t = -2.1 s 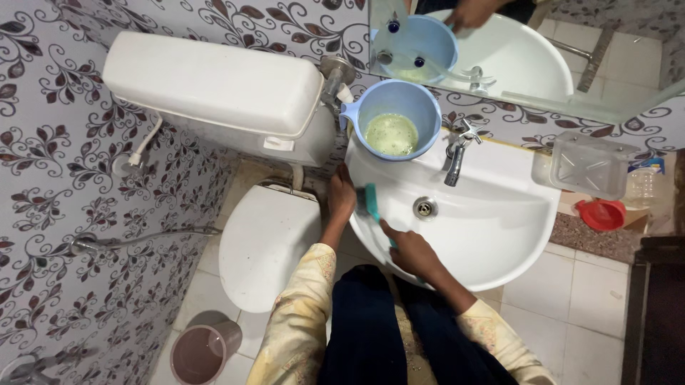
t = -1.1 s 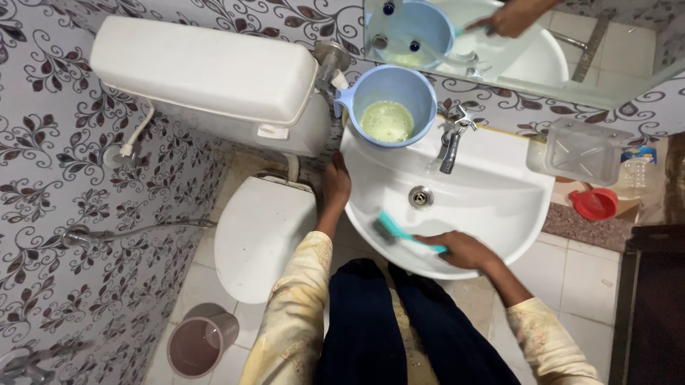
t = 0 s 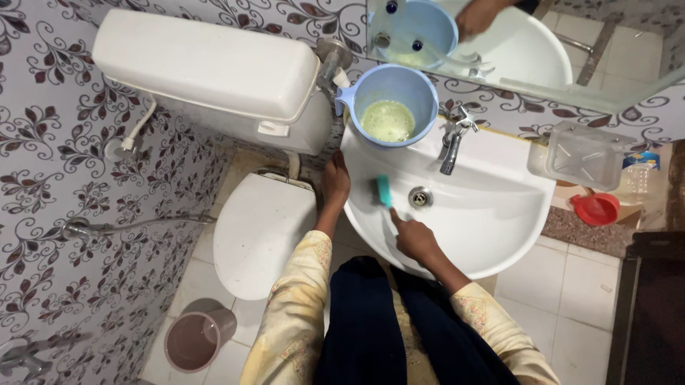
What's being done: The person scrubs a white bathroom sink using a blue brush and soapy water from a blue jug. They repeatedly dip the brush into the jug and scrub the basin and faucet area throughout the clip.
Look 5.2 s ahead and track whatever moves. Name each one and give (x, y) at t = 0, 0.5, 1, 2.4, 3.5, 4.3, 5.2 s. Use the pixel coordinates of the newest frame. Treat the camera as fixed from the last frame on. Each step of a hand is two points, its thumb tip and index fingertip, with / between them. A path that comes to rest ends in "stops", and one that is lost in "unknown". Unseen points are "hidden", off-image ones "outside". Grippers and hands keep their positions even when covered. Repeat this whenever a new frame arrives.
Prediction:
turquoise scrub brush: (393, 214) (406, 220) (415, 204) (400, 222) (460, 215) (456, 218) (403, 243)
right hand: (406, 238)/(396, 208) (425, 239)/(410, 213) (428, 225)/(416, 200) (416, 241)/(399, 214) (466, 221)/(451, 206) (453, 228)/(450, 209) (422, 266)/(411, 245)

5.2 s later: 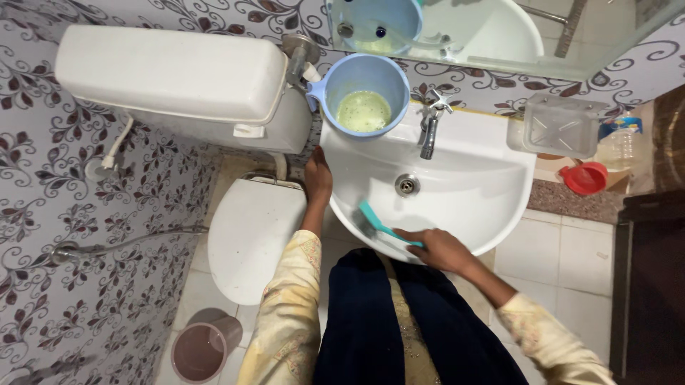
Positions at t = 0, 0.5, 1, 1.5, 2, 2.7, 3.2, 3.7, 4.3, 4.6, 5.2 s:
turquoise scrub brush: (394, 232) (385, 219) (418, 204) (460, 183) (428, 175) (401, 177) (496, 199) (478, 238) (429, 231) (405, 224) (368, 218)
right hand: (415, 253)/(402, 233) (401, 234)/(391, 219) (425, 212)/(406, 192) (470, 194)/(446, 175) (435, 180)/(410, 164) (408, 185)/(392, 170) (497, 204)/(490, 196) (474, 244)/(458, 230) (428, 240)/(413, 223) (409, 230)/(396, 212) (375, 232)/(369, 210)

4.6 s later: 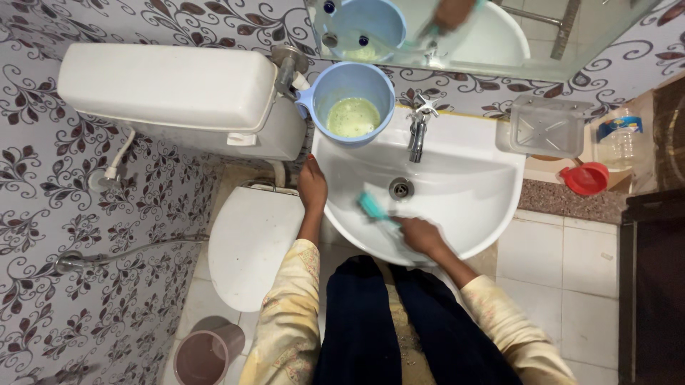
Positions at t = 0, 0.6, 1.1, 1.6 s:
turquoise scrub brush: (397, 226) (362, 220) (363, 210) (501, 200)
right hand: (401, 232)/(388, 214) (368, 234)/(362, 212) (371, 226)/(362, 199) (494, 199)/(496, 199)

